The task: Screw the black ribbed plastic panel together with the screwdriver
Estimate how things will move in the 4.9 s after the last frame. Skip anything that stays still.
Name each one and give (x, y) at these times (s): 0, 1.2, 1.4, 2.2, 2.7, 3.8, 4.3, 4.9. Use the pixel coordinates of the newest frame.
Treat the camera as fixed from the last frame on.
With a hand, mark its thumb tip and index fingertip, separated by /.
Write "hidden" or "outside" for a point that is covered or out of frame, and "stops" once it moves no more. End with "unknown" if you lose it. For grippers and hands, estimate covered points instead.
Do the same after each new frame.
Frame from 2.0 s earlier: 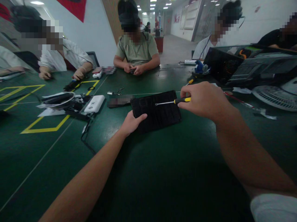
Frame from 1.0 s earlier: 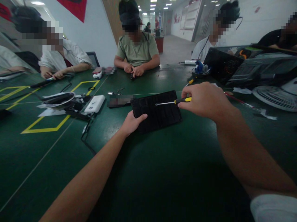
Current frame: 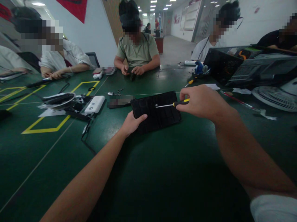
yellow and black screwdriver: (175, 104) (179, 100) (177, 101) (176, 100) (176, 100) (177, 101) (177, 101) (177, 95)
right hand: (179, 105)/(181, 103) (183, 101)/(184, 100) (182, 103)/(182, 100) (184, 101)/(180, 98) (185, 102)/(180, 98) (180, 101)/(180, 100) (183, 102)/(181, 100) (181, 98)/(180, 98)

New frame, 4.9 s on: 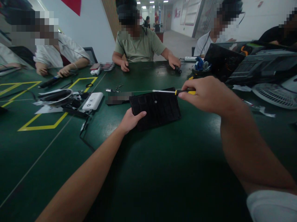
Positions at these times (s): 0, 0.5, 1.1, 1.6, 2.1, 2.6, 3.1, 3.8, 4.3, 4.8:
yellow and black screwdriver: (177, 92) (178, 95) (176, 97) stops
right hand: (180, 94)/(180, 95) (186, 98)/(183, 95) (186, 98)/(181, 95) (182, 99)/(180, 96) (182, 100)/(180, 97) (180, 99)/(180, 98) (179, 98)/(180, 99) (180, 97)/(177, 95) (177, 96)/(174, 96) (179, 99)/(176, 98)

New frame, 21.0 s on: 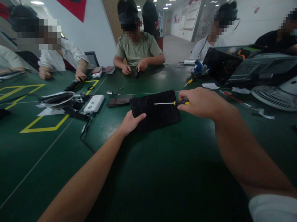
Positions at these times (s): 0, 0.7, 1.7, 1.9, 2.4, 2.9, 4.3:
right hand: (180, 106)/(181, 104) (178, 105)/(180, 104) (176, 102)/(183, 107) (177, 106)/(181, 103) (177, 105)/(180, 104) (176, 104)/(180, 106) (179, 105)/(180, 105)

